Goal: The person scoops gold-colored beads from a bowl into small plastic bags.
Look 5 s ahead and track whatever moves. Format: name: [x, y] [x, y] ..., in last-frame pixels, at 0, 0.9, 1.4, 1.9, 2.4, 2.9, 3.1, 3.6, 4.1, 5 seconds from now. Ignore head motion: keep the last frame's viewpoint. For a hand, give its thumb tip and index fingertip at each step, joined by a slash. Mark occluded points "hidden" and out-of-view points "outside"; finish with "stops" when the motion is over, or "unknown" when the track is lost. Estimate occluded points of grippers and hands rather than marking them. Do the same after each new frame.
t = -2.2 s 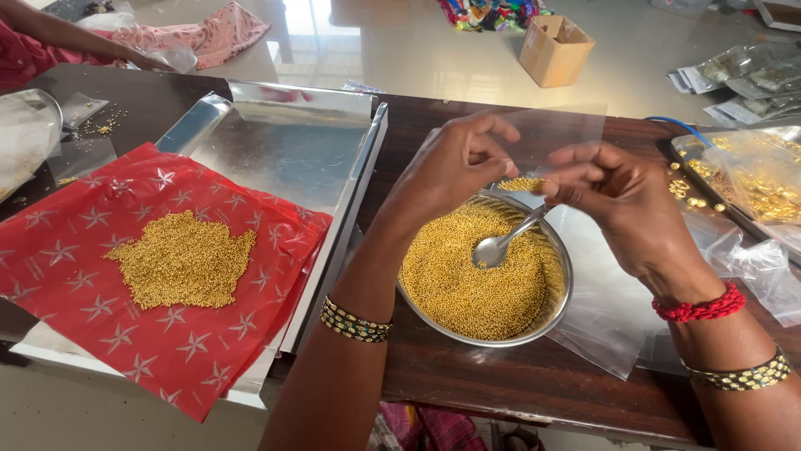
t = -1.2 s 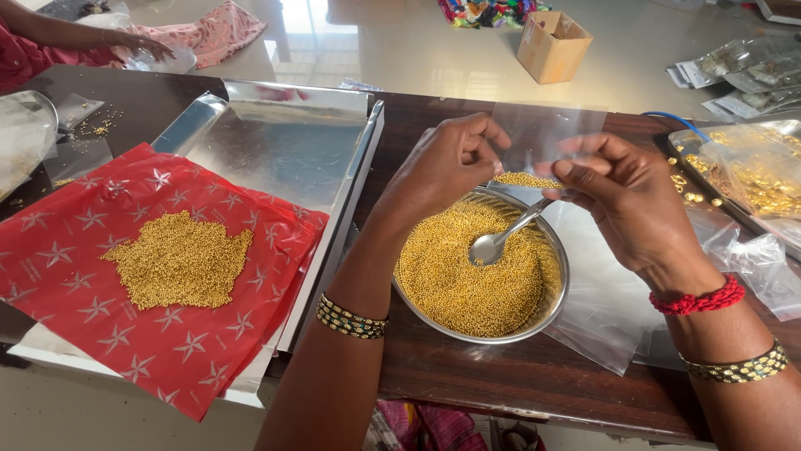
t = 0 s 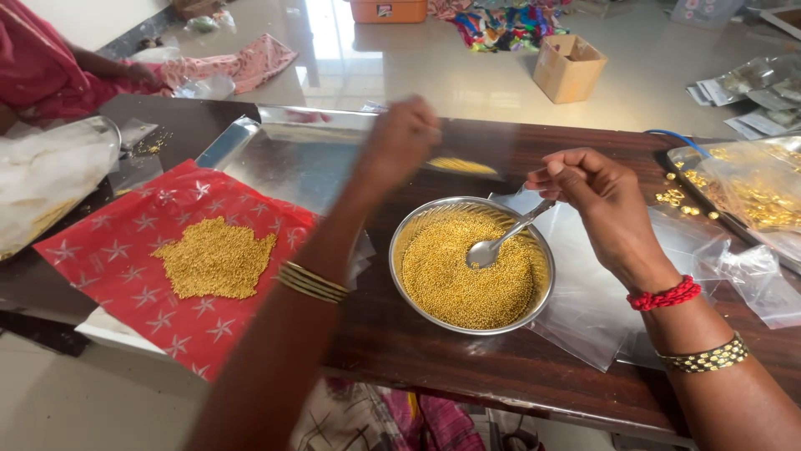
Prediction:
small clear plastic bag: [471, 149] [283, 108] [273, 107] [266, 140] stops
small clear plastic bag: hidden hidden hidden hidden hidden [527, 194] [543, 161] [506, 159] [509, 167] [490, 169]
left hand: [434, 133]/[430, 133] [263, 99]/[262, 95] [263, 100]/[229, 74] [296, 86]/[275, 45] [450, 93]/[446, 36] [483, 146]/[484, 126] [477, 156]/[482, 140] [477, 125]/[472, 104] [483, 146]/[484, 134] [477, 151]/[490, 145]
right hand: [555, 167]/[543, 166] [550, 173]/[546, 170] [560, 176]/[559, 172] [554, 169]/[556, 158] [553, 200]/[557, 191] [556, 205]/[559, 195] [589, 168]/[584, 166] [548, 170]/[560, 149] [542, 175]/[556, 157] [502, 203]/[506, 192]

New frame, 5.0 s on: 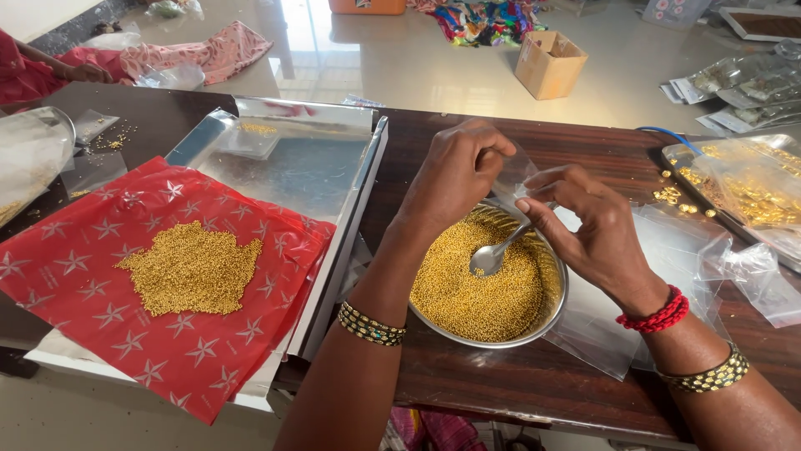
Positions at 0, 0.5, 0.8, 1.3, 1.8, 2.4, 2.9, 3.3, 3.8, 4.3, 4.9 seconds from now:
metal spoon: [508, 241] [515, 241] [511, 235] [525, 211] [495, 238] [506, 230] [501, 237] [503, 236] [524, 219] [553, 194] [565, 182]
small clear plastic bag: [511, 173] [495, 171] [496, 162] [481, 147] [484, 150] [478, 153] [482, 155] [479, 155] [470, 219] [466, 259] [487, 253]
left hand: [495, 153]/[509, 147] [469, 136]/[481, 136] [466, 132]/[478, 134] [441, 115]/[455, 113] [445, 118]/[456, 118] [439, 111]/[452, 114] [443, 111]/[455, 116] [441, 110]/[454, 117] [461, 153]/[476, 175] [463, 199]/[462, 209] [485, 211]/[481, 221]
right hand: [525, 211]/[529, 198] [539, 222]/[543, 203] [538, 213]/[532, 184] [548, 190]/[555, 163] [513, 224]/[511, 196] [529, 209]/[525, 187] [519, 222]/[514, 194] [527, 222]/[519, 191] [552, 197]/[545, 176] [584, 175]/[583, 159] [600, 165]/[608, 137]

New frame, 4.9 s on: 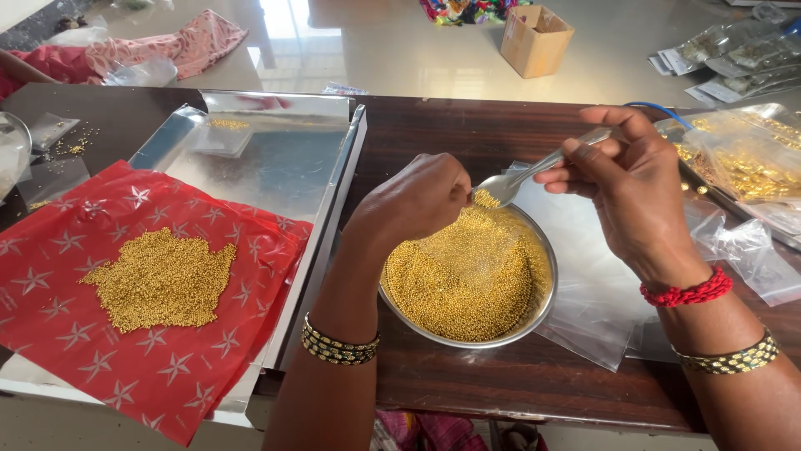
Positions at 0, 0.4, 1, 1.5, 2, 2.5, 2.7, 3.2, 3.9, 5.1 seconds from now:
metal spoon: [541, 165] [541, 168] [541, 165] [541, 166] [540, 166] [540, 165] [540, 165] [541, 163] [541, 164] [528, 213]
small clear plastic bag: [466, 243] [471, 245] [474, 243] [474, 243] [473, 242] [474, 242] [474, 242] [475, 243] [475, 242] [472, 218]
left hand: [461, 199]/[458, 210] [463, 196]/[455, 206] [464, 194]/[456, 208] [464, 195]/[461, 205] [465, 194]/[459, 204] [466, 192]/[460, 203] [466, 192]/[457, 203] [466, 191]/[461, 199] [461, 191]/[463, 200] [453, 155]/[461, 171]
right hand: [576, 146]/[583, 116] [571, 147]/[582, 115] [571, 146]/[582, 113] [571, 147]/[582, 114] [572, 145]/[583, 113] [571, 146]/[584, 111] [570, 145]/[583, 110] [570, 145]/[584, 108] [572, 147]/[585, 105] [547, 185]/[546, 166]

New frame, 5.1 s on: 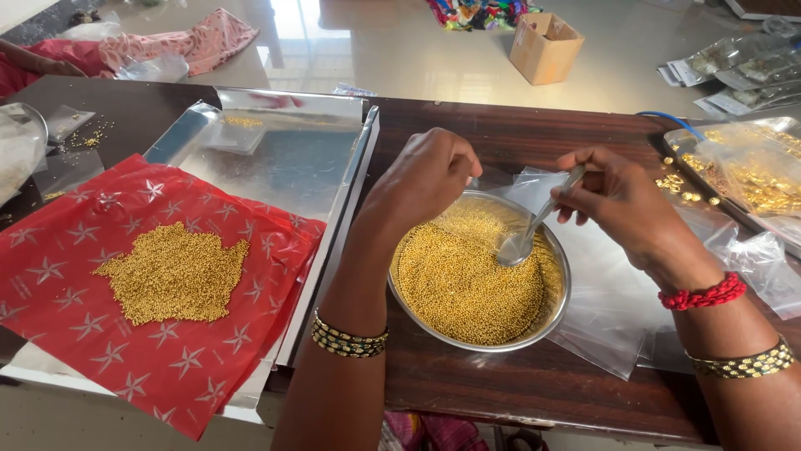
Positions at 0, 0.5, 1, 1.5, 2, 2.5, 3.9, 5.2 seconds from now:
metal spoon: [539, 218] [501, 242] stops
small clear plastic bag: [238, 132] [238, 132] [238, 132] [238, 132] [237, 120] [244, 126] [240, 105] [238, 101]
small clear plastic bag: [484, 222] [493, 213] [509, 203] [485, 211] [484, 211] [486, 216] [479, 224] [474, 223]
left hand: [467, 159]/[474, 175] [477, 156]/[483, 166] [500, 155]/[504, 152] [235, 136]/[239, 130] [233, 139]/[236, 141] [257, 153]/[248, 153] [240, 83]/[261, 70] [474, 198]/[474, 170]
right hand: [560, 191]/[558, 172] [551, 177]/[550, 156] [535, 202]/[529, 174] [534, 207]/[525, 187] [530, 213]/[520, 202] [528, 219]/[518, 204] [520, 231]/[507, 216] [525, 221]/[517, 189]

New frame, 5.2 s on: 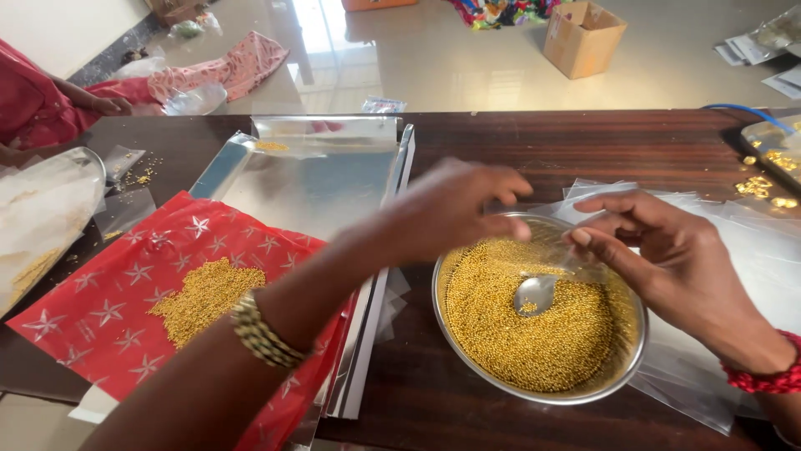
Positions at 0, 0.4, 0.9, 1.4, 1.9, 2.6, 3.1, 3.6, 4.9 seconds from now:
small clear plastic bag: [532, 248] [434, 165] [280, 155] [283, 147] [281, 133] stops
left hand: [536, 227]/[531, 194] [386, 148]/[394, 149] [248, 121]/[255, 119] [251, 120]/[235, 84] [262, 129]/[254, 118] [236, 179]/[241, 181] [258, 190]/[244, 180] [203, 263]/[202, 258] [502, 180]/[497, 184]
right hand: [594, 246]/[582, 210] [597, 249]/[584, 210] [585, 248]/[572, 220] [584, 245]/[579, 215] [586, 255]/[571, 219] [583, 245]/[582, 218] [602, 218]/[600, 191] [642, 233]/[641, 214] [612, 230]/[621, 200]

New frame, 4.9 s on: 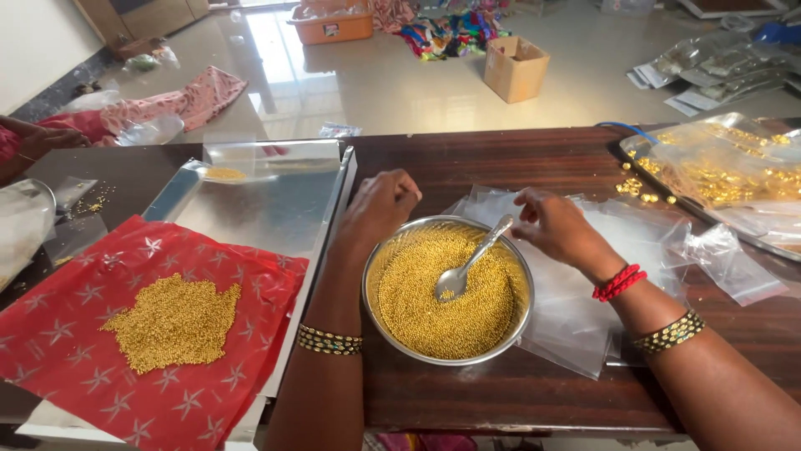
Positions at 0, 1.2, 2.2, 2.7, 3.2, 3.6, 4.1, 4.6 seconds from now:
metal spoon: [476, 256] [476, 256] [476, 256] [476, 256] [476, 256] [476, 256] [476, 256] [454, 267]
small clear plastic bag: hidden [490, 206] [475, 180] [467, 179] [446, 188] [450, 178] [427, 179] [409, 176]
left hand: [416, 192]/[415, 195] [440, 220]/[424, 225] [433, 156]/[425, 140] [456, 180]/[451, 166] [422, 168]/[435, 167] [426, 169]/[439, 164] [396, 168]/[413, 157] [373, 156]/[387, 152]
right hand: [512, 230]/[519, 205] [505, 213]/[517, 196] [489, 185]/[497, 160] [475, 190]/[492, 165] [464, 201]/[455, 181] [466, 202]/[461, 191] [453, 210]/[444, 169] [470, 269]/[465, 264]

